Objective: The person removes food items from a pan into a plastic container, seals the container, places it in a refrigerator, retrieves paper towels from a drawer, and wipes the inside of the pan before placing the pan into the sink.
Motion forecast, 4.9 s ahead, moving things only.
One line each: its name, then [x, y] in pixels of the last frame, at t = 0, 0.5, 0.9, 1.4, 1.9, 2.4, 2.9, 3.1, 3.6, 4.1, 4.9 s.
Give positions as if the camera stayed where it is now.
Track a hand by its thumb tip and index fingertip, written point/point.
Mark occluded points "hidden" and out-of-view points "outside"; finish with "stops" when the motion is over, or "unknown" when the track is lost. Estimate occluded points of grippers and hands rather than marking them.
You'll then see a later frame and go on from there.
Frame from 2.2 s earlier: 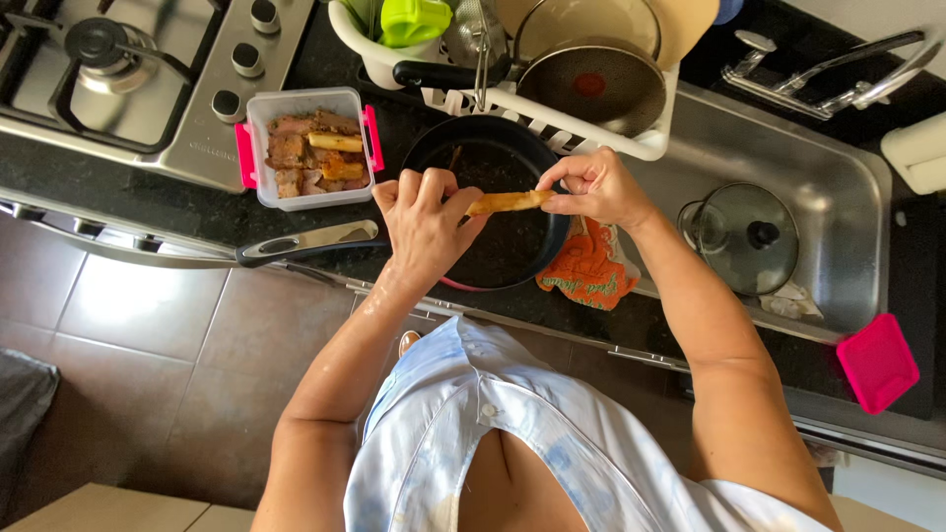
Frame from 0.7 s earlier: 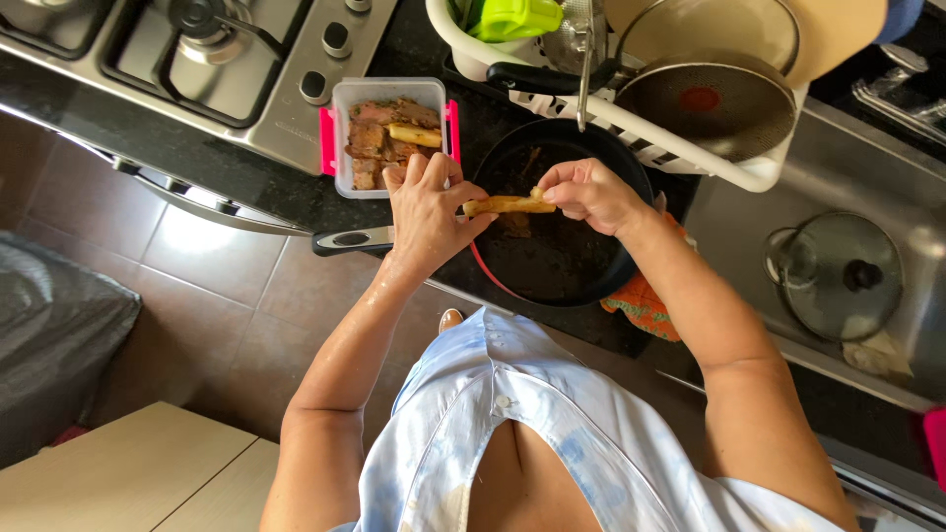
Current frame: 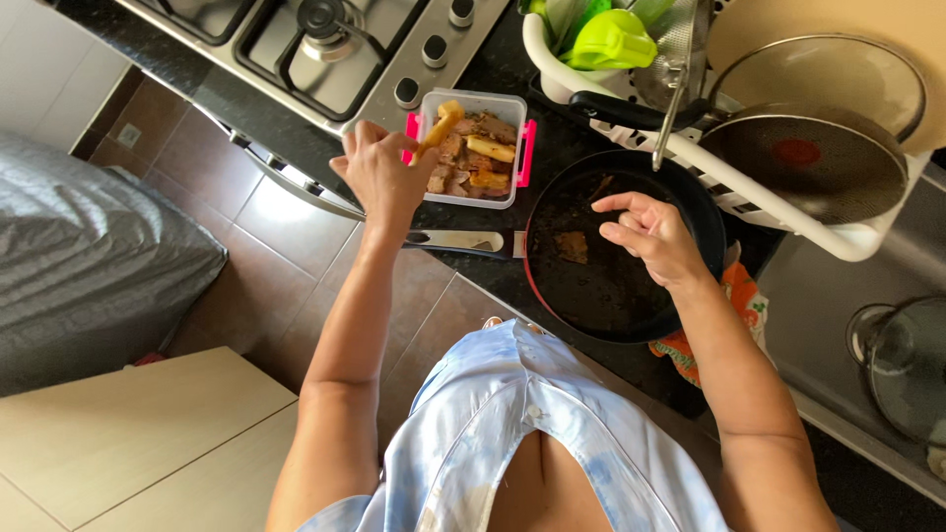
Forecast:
flat piece of browned meat: [571, 247] [571, 247] [571, 247] [574, 242] [597, 231] [609, 249] [601, 237] [606, 232] [489, 170] [475, 169] [474, 174]
left hand: [432, 154]/[414, 156] [441, 163]/[421, 160] [464, 168]/[450, 170] [511, 186]/[489, 194] [531, 199]/[508, 208] [503, 214]/[493, 213] [482, 196]/[463, 203] [467, 200]/[450, 201] [430, 198]/[418, 198] [418, 193]/[406, 192] [492, 212]/[482, 207]
right hand: [601, 230]/[597, 207] [601, 242]/[597, 219] [603, 244]/[598, 224] [586, 255]/[587, 231] [616, 241]/[620, 234] [630, 260]/[632, 272] [615, 245]/[621, 239] [622, 241]/[628, 235] [517, 183]/[522, 174] [489, 177]/[495, 165] [644, 199]/[635, 190]

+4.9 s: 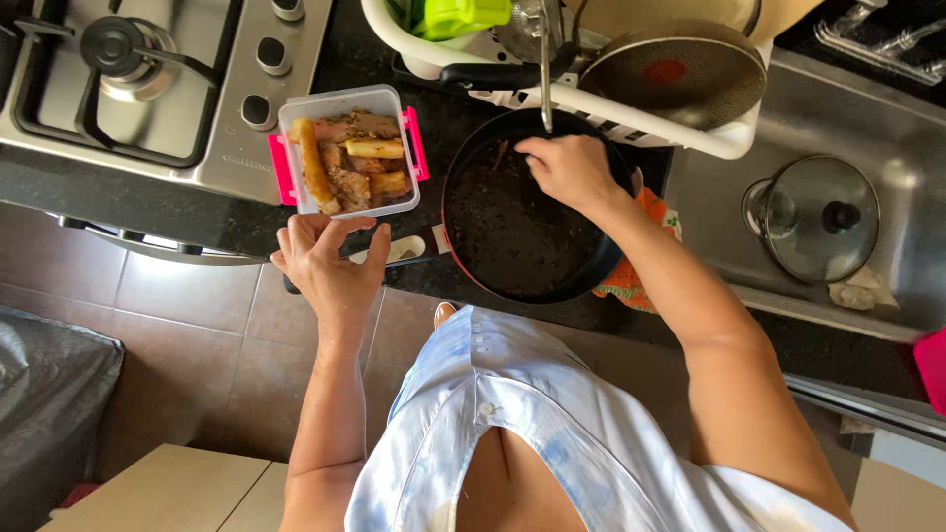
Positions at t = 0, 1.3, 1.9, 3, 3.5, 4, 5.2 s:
small thin food scrap: [501, 151] [557, 186] hidden hidden hidden hidden hidden
left hand: [384, 225]/[371, 224] [435, 231]/[420, 229] [599, 252]/[597, 240] [740, 260]/[740, 240] [762, 244]/[750, 233] [785, 235]/[771, 218] [773, 139]/[757, 143]
right hand: [532, 157]/[521, 151] [560, 196]/[564, 185] outside [832, 239]/[819, 210] outside outside [802, 137]/[805, 141]

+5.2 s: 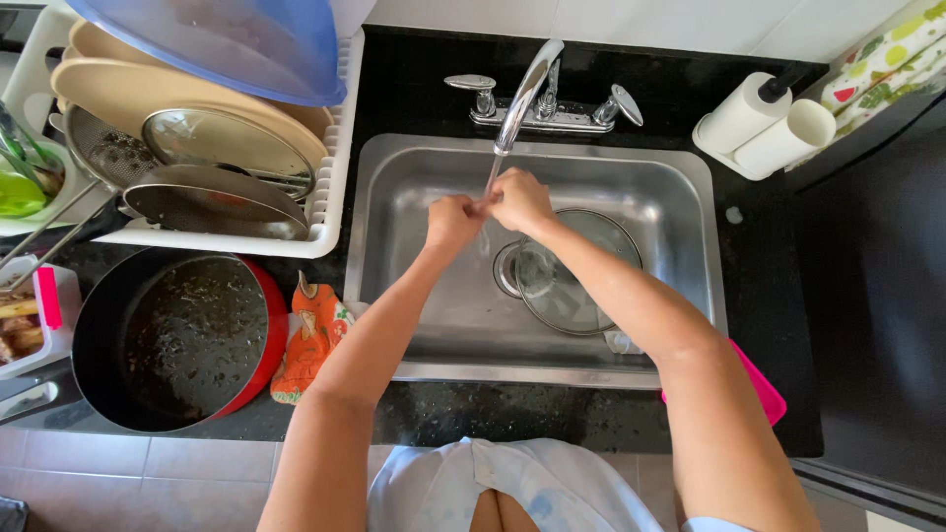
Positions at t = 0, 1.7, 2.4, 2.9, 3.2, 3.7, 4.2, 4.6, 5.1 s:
pink square lid: [751, 387] [751, 387] [751, 387] [751, 387] [751, 387] [751, 387] [739, 408] [525, 308] outside
orange patterned cloth: [310, 343] [318, 366] [333, 384] [329, 375] [319, 360] [339, 366] [333, 364] [341, 364] [341, 364]
chrome faucet lever handle: [625, 105] hidden [509, 186] [509, 186] [509, 186] hidden hidden hidden hidden
left hand: [482, 209]/[476, 214] [370, 352]/[357, 337] [344, 381]/[334, 359] [245, 455]/[246, 436] [308, 404]/[304, 396] [370, 394]/[354, 353] [365, 401]/[351, 355] [167, 485]/[187, 444] outside

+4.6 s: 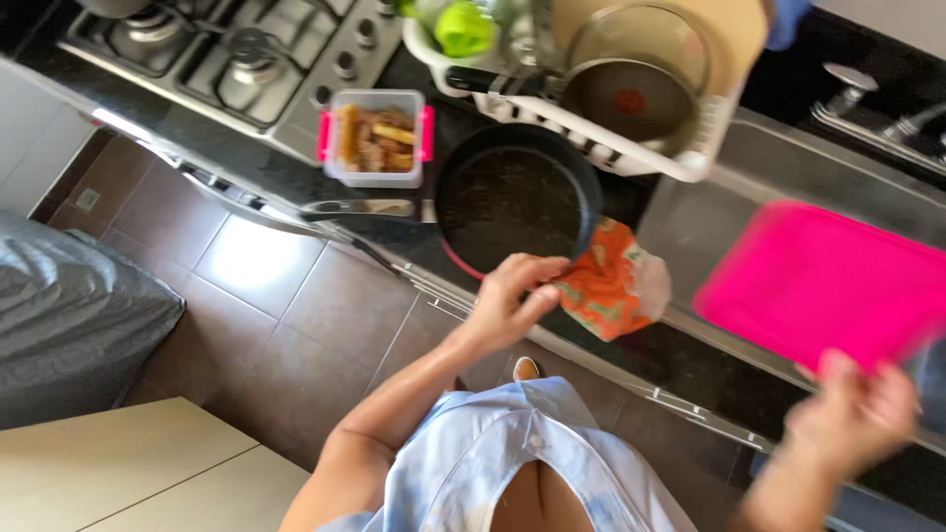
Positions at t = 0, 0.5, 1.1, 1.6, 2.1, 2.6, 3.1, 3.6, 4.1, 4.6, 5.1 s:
clear plastic container with pink clips: [375, 137] [375, 137] [375, 137] [375, 137] [375, 137] [375, 137] [369, 139] [371, 143] [373, 143] [332, 107] [330, 173]
pink square lid: [828, 288] [368, 154] [350, 86] [374, 124] [390, 145] [392, 149] [394, 149] [395, 150] [394, 147] [351, 113] [351, 178]
left hand: [555, 289]/[561, 266] [304, 143]/[311, 142] [297, 120]/[293, 109] [299, 126]/[303, 129] [329, 147]/[325, 151] [335, 148]/[318, 151] [341, 147]/[331, 147] [355, 144]/[339, 149] [331, 145]/[334, 156] [278, 117]/[291, 107] [280, 228]/[316, 195]
right hand: [834, 361]/[865, 367] [393, 183]/[389, 180] [393, 113]/[408, 108] [398, 95]/[416, 77] [415, 118]/[428, 98] [420, 129]/[442, 103] [421, 139]/[438, 135] [408, 149]/[436, 130] [423, 150]/[437, 149] [389, 130]/[404, 140] [395, 197]/[408, 201]

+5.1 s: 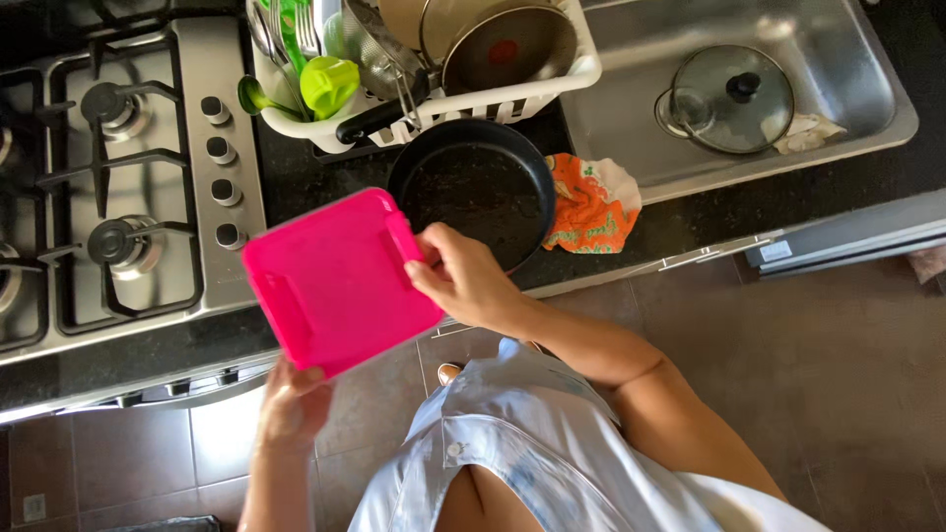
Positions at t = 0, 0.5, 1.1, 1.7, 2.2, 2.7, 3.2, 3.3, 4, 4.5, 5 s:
clear plastic container with pink clips: [346, 288] [557, 276] [634, 257] [636, 228] [635, 244] [662, 226] [849, 190] [895, 186] outside outside outside
pink square lid: [343, 281] [529, 277] [606, 260] [617, 228] [607, 247] [626, 231] [766, 199] [803, 194] outside outside outside
orange patterned cloth: [591, 204] [593, 195] [623, 173] [634, 222] [641, 220] [758, 174] [889, 198] stops
refrigerator door: hidden hidden hidden hidden hidden hidden hidden hidden [930, 220] [930, 220] outside
left hand: [323, 373]/[325, 320] [495, 353]/[498, 312] [575, 307]/[577, 279] [612, 284]/[595, 256] [597, 291]/[585, 267] [597, 279]/[597, 251] [741, 252]/[736, 216] [769, 251]/[764, 218] [917, 255]/[926, 237] outside outside
right hand: [412, 265]/[423, 260] [573, 217]/[567, 195] [606, 193]/[606, 161] [614, 228]/[609, 190] [653, 191]/[661, 190] [792, 154]/[768, 188] [796, 226]/[824, 194] [836, 226]/[871, 191] outside outside outside

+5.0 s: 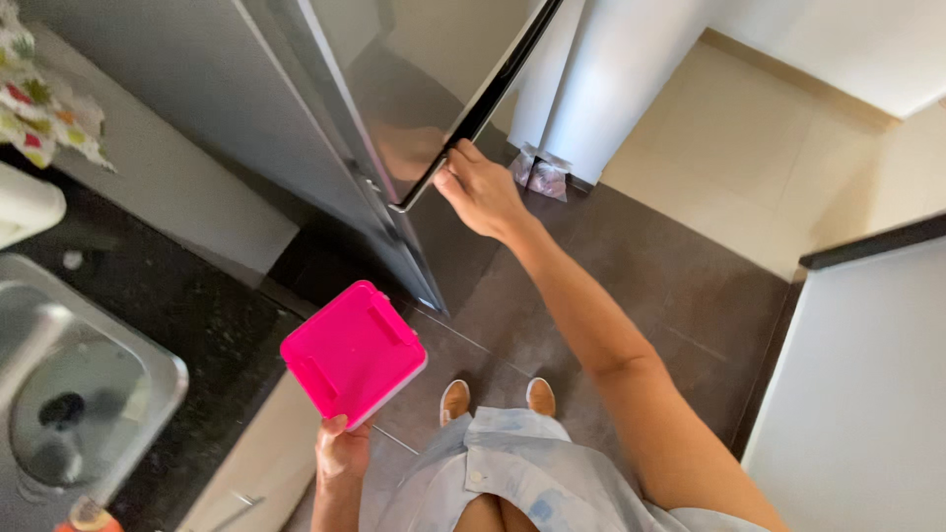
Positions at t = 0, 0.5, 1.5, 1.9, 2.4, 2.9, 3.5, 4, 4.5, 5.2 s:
clear plastic container with pink clips: [356, 359] [399, 387] [520, 250] [523, 203] [492, 130] hidden hidden [448, 84] stops
pink square lid: [353, 353] [391, 383] [514, 247] [519, 200] [487, 131] hidden hidden [436, 73] stops
refrigerator door: [466, 199] [480, 157] [679, 166] [679, 166] [679, 166] [679, 166] [679, 166] [709, 129] [698, 125] [622, 145]
left hand: [346, 416]/[341, 378] [405, 445]/[380, 410] [501, 304]/[496, 288] [512, 255]/[501, 243] [490, 174]/[473, 170] [449, 142]/[440, 151] [455, 231]/[454, 230] [509, 248]/[517, 243] [526, 328]/[531, 323] [464, 457]/[466, 442]
right hand: [441, 173]/[447, 180] [496, 196]/[499, 200] [873, 247]/[905, 220] [557, 236]/[559, 230] [498, 169]/[504, 177] [461, 78]/[455, 80] [482, 185]/[488, 182] [701, 220]/[725, 207] [693, 255]/[703, 239] [608, 342]/[588, 317]

